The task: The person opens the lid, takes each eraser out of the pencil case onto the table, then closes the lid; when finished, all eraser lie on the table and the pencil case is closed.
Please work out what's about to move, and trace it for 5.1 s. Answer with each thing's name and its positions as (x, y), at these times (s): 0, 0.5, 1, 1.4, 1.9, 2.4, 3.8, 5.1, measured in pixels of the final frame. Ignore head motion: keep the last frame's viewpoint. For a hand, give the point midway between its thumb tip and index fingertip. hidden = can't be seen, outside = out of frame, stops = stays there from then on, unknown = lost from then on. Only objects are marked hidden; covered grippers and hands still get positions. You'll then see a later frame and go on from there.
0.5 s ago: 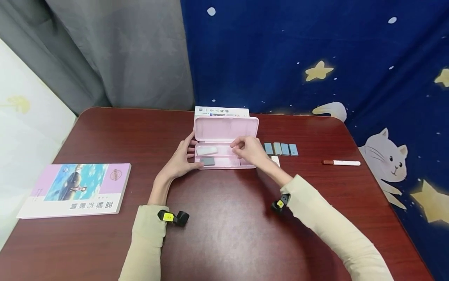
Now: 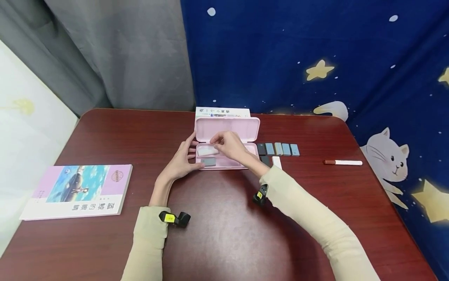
white eraser: (208, 151) (208, 151) (205, 152) (206, 153) (208, 150) (209, 145) (219, 148) (243, 153)
right hand: (209, 144) (202, 148) (202, 150) (202, 151) (203, 148) (204, 141) (214, 142) (241, 148)

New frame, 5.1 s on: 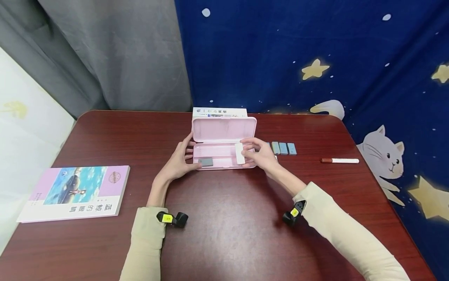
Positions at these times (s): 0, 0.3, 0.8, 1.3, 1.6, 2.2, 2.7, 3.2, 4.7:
white eraser: (240, 153) (252, 155) (266, 158) (282, 161) (283, 162) stops
right hand: (237, 147) (248, 149) (265, 151) (280, 154) (282, 156) (282, 159) (281, 159) (281, 159) (276, 155)

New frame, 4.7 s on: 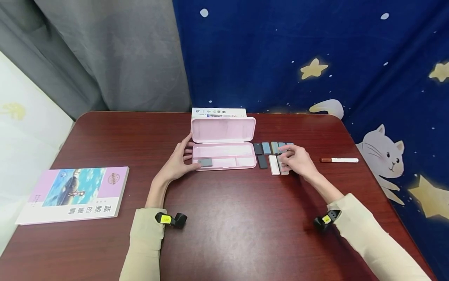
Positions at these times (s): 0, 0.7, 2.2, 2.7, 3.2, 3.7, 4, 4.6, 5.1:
gray eraser: (205, 162) (205, 162) (205, 162) (205, 164) (206, 164) (207, 163) (209, 162) (213, 159) (216, 158)
right hand: (275, 155) (231, 152) (197, 164) (200, 164) (202, 163) (203, 162) (203, 161) (206, 155) (210, 153)

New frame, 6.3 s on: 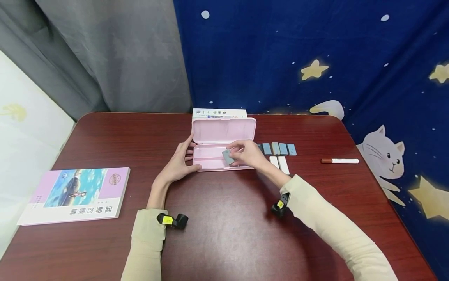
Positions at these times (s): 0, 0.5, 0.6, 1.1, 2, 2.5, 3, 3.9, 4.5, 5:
gray eraser: (229, 157) (240, 158) (243, 158) (257, 158) (286, 161) (294, 161) stops
right hand: (224, 153) (236, 153) (239, 153) (253, 154) (284, 157) (293, 157) (290, 157) (290, 159) (291, 159) (286, 154)

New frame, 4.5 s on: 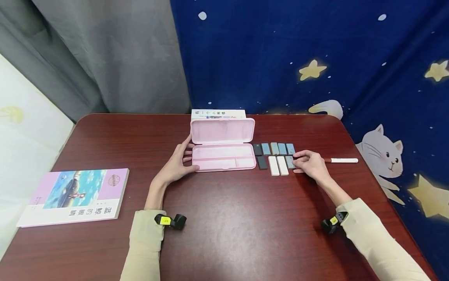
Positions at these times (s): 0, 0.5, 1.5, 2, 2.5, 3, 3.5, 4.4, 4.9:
left hand: (190, 151) (190, 149) (186, 141) (189, 141) (187, 146) (185, 149) (196, 153) (214, 164) (216, 159)
right hand: (290, 159) (285, 154) (251, 138) (249, 139) (249, 143) (244, 144) (234, 153) (223, 159) (223, 159)

